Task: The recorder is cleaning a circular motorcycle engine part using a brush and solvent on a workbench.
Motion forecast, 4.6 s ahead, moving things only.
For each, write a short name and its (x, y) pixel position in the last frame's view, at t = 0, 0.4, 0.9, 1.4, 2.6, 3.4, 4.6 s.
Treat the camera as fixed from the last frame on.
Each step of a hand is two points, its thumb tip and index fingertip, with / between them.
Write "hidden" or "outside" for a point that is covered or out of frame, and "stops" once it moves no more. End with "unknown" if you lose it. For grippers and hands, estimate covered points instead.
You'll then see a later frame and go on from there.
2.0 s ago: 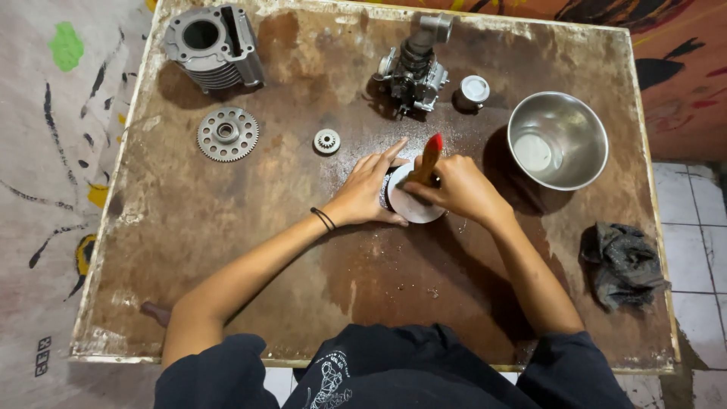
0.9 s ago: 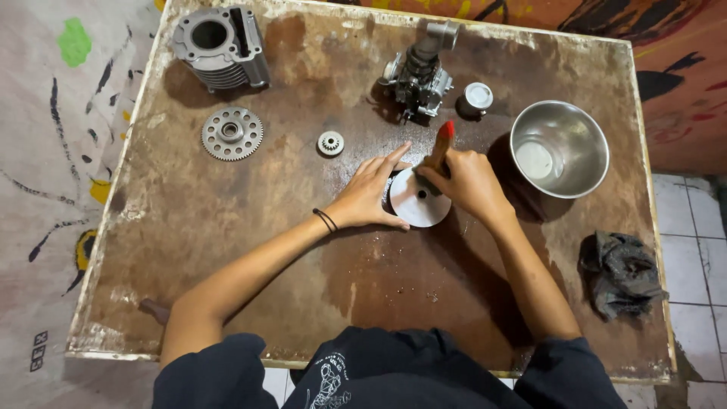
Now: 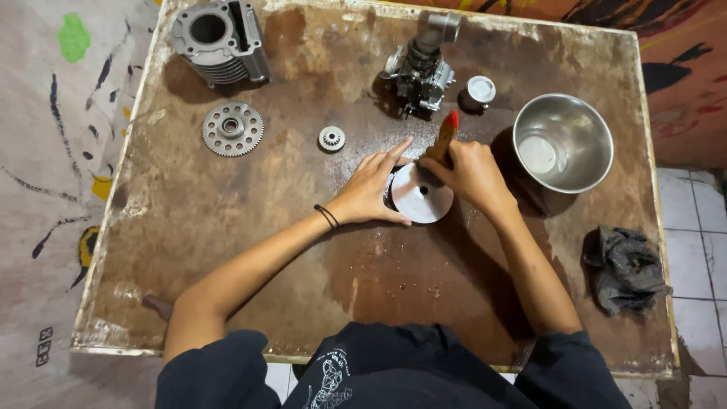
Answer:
wooden paintbrush with red tip: (443, 142) (438, 160) (436, 154) (418, 181) (410, 182) (405, 189) (423, 180)
right hand: (424, 165)/(443, 162) (421, 177)/(430, 169) (416, 181)/(426, 172) (421, 181)/(414, 172) (399, 199)/(407, 187) (397, 202)/(409, 194) (413, 202)/(426, 194)

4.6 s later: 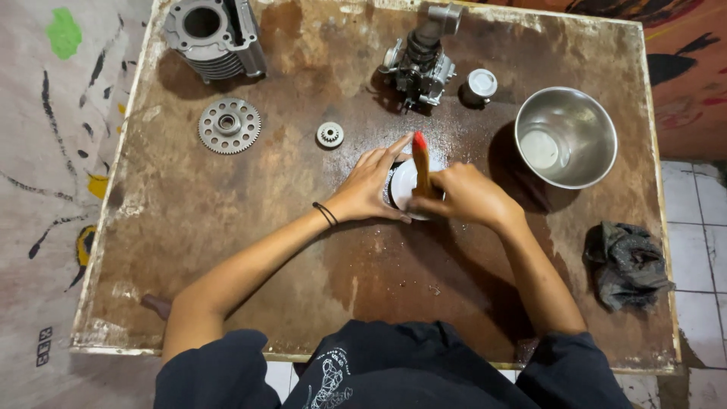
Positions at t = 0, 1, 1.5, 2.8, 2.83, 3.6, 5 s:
wooden paintbrush with red tip: (423, 174) (414, 173) (415, 166) (410, 157) (411, 154) (423, 153) (413, 189)
right hand: (413, 196)/(426, 188) (400, 206)/(412, 193) (399, 188)/(411, 178) (395, 189)/(405, 178) (395, 185)/(406, 175) (409, 168)/(422, 159) (421, 193)/(397, 179)

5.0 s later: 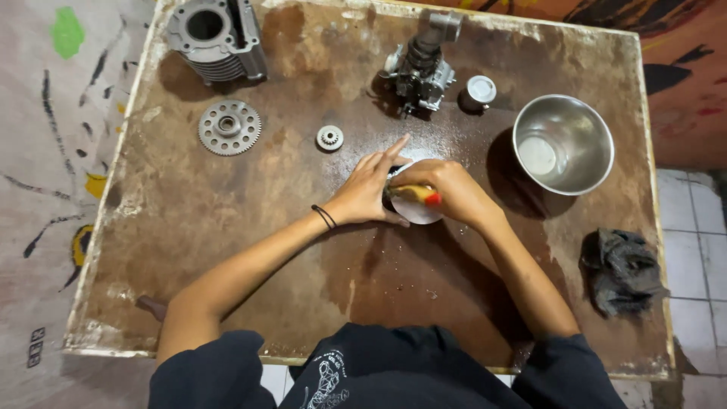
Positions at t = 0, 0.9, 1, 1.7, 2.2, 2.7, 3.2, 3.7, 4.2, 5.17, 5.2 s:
wooden paintbrush with red tip: (412, 193) (424, 163) (433, 150) (445, 147) (446, 149) (446, 144) (432, 174) (438, 173) (435, 176) (434, 164) (433, 165)
right hand: (420, 197)/(397, 183) (408, 194)/(410, 186) (412, 180)/(417, 169) (425, 172)/(441, 165) (429, 171)/(442, 161) (426, 175)/(437, 167) (422, 201)/(432, 190) (429, 197)/(429, 188) (423, 215)/(426, 201) (417, 205)/(430, 194) (417, 200)/(432, 191)

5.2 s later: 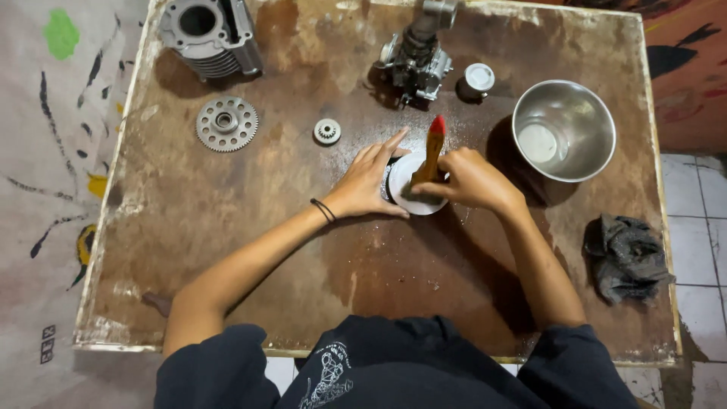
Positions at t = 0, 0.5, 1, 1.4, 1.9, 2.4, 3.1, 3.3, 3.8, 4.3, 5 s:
wooden paintbrush with red tip: (431, 157) (427, 157) (417, 168) (422, 155) (412, 171) (417, 162) (413, 168) (421, 155) (418, 161) (420, 154) (412, 164)
right hand: (415, 193)/(430, 183) (412, 200)/(426, 188) (405, 204)/(417, 188) (404, 191)/(409, 180) (402, 204)/(406, 189) (407, 185)/(410, 172) (400, 204)/(406, 185) (407, 182)/(419, 170) (403, 202)/(410, 190) (407, 182)/(417, 171) (398, 194)/(407, 183)

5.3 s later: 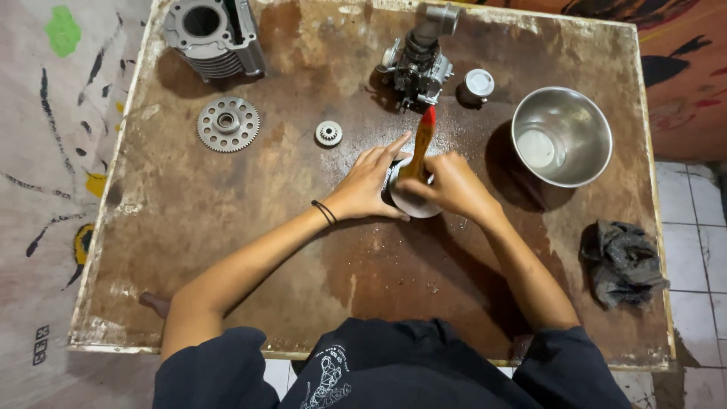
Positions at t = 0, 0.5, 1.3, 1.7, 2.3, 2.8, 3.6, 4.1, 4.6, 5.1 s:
wooden paintbrush with red tip: (418, 153) (404, 154) (397, 170) (396, 165) (398, 171) (407, 150) (404, 159) (402, 152) (400, 166) (401, 152)
left hand: (402, 217)/(406, 131) (404, 218)/(399, 145) (407, 221)/(401, 129) (407, 220)/(406, 137) (407, 219)/(400, 127) (407, 217)/(399, 132) (404, 216)/(397, 136) (404, 217)/(398, 138) (406, 219)/(398, 135) (404, 218)/(399, 142)
right hand: (405, 177)/(416, 166) (396, 182)/(413, 174) (399, 185)/(402, 169) (394, 196)/(408, 182) (397, 183)/(398, 170) (401, 180)/(414, 169) (400, 176)/(406, 166) (396, 180)/(412, 170) (398, 181)/(401, 171) (395, 181)/(411, 172)

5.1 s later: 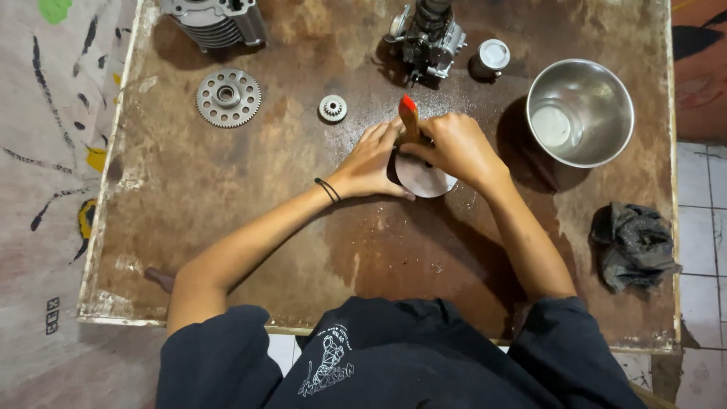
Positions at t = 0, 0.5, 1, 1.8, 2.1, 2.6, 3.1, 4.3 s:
wooden paintbrush with red tip: (410, 126) (404, 145) (410, 126) (411, 140) (412, 137) (420, 120) (417, 114) (442, 103)
right hand: (403, 157)/(420, 147) (406, 159)/(418, 146) (408, 150)/(420, 137) (407, 168)/(417, 155) (408, 160)/(415, 148) (413, 146)/(419, 135) (407, 158)/(415, 146) (424, 140)/(437, 132)

